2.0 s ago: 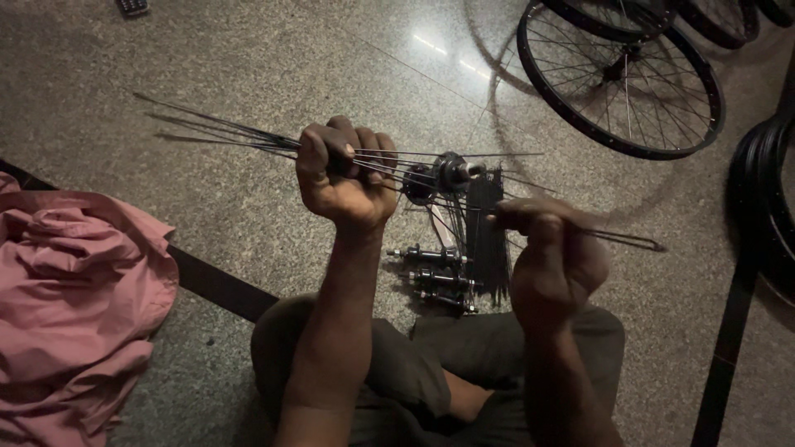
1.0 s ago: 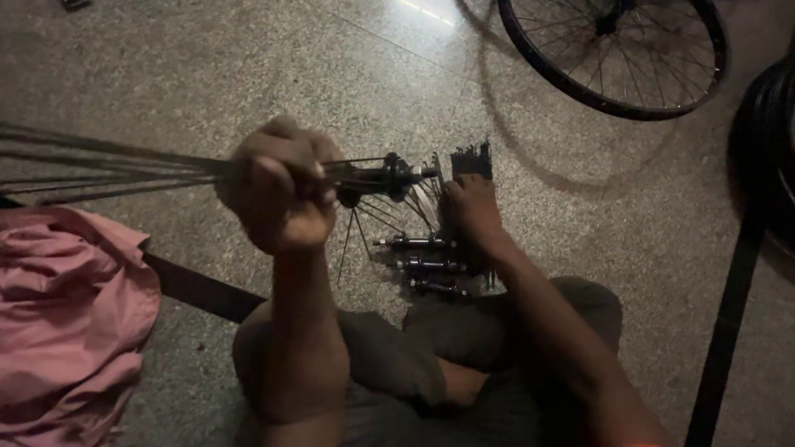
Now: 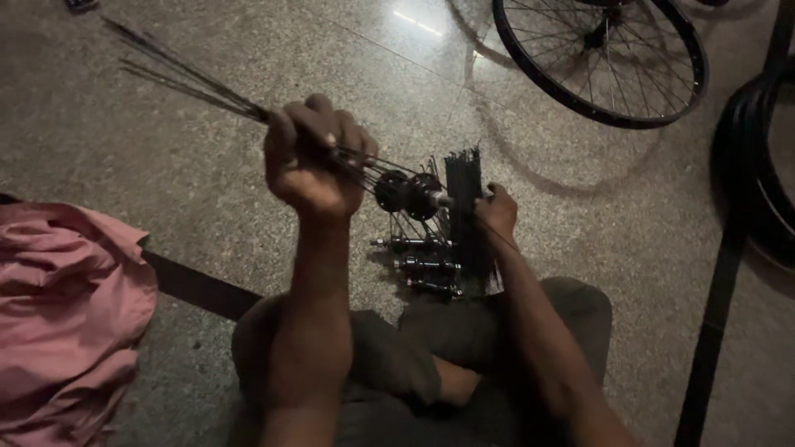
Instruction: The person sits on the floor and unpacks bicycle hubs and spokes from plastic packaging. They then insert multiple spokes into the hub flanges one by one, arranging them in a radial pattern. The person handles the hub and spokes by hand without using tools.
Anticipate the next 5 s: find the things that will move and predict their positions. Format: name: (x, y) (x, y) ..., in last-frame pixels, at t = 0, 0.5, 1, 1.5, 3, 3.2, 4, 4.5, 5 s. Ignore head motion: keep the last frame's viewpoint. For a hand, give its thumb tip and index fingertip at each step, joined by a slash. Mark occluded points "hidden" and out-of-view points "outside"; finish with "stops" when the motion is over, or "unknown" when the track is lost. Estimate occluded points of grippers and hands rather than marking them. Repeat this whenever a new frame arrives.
black bicycle hub with inserted spokes: (407, 194) (401, 172) (411, 166) (414, 169) (417, 193) stops
small bunch of black spokes: hidden (514, 182) (673, 272) (540, 252) (558, 229) (566, 222) (542, 219) (528, 203) (515, 203)
left hand: (268, 117)/(317, 144) (259, 106)/(302, 129) (274, 117)/(313, 136) (269, 112)/(309, 135) (313, 115)/(342, 146) (316, 117)/(341, 144) (318, 116)/(348, 144) (321, 116)/(352, 148) (311, 117)/(344, 147)
right hand: (478, 198)/(486, 187) (510, 183)/(515, 181) (665, 283)/(634, 242) (539, 253)/(531, 228) (604, 248)/(582, 218) (672, 260)/(598, 218) (587, 231)/(553, 200) (562, 204)/(530, 190) (542, 206)/(523, 184)

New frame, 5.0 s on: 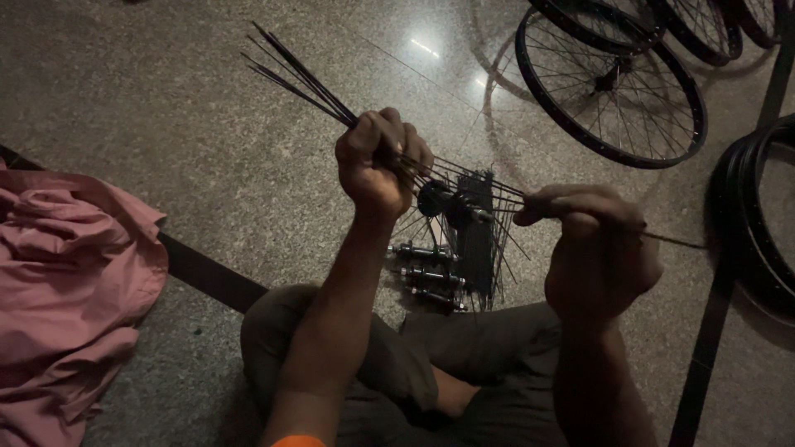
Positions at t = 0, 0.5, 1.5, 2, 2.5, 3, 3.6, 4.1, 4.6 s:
small bunch of black spokes: (553, 211) (553, 208) (554, 204) (549, 205) (556, 209) (538, 207) (501, 214) (578, 207) (545, 204)
right hand: (579, 215)/(560, 195) (572, 221)/(553, 198) (570, 215)/(547, 191) (553, 215)/(539, 193) (553, 216)/(539, 201) (517, 208)/(520, 196) (484, 221)/(487, 207) (596, 215)/(582, 199) (533, 199)/(529, 193)

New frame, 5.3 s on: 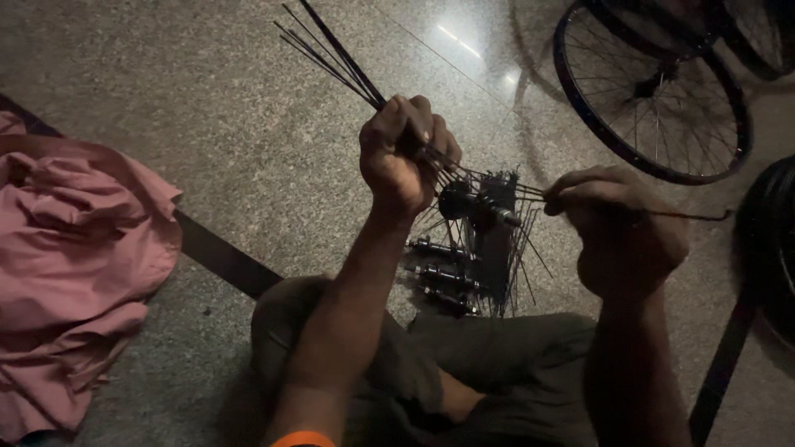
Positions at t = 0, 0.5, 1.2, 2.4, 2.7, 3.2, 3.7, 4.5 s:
black bicycle hub with inserted spokes: (468, 205) (467, 203) (476, 200) (478, 197) (480, 198) (485, 206) (501, 274) (521, 276)
small bunch of black spokes: (578, 202) (561, 196) (723, 285) (699, 236) (688, 216) (634, 212) (610, 313) outside
left hand: (391, 103)/(410, 138) (393, 98)/(411, 134) (375, 93)/(398, 130) (376, 98)/(399, 130) (385, 99)/(400, 129) (388, 102)/(405, 138) (393, 163)/(408, 203) (407, 165)/(430, 199)
right hand: (569, 185)/(562, 185) (546, 189)/(545, 187) (690, 233)/(673, 228) (746, 221)/(745, 214) (750, 202)/(754, 197) (665, 183)/(674, 176) (603, 328)/(593, 310) outside

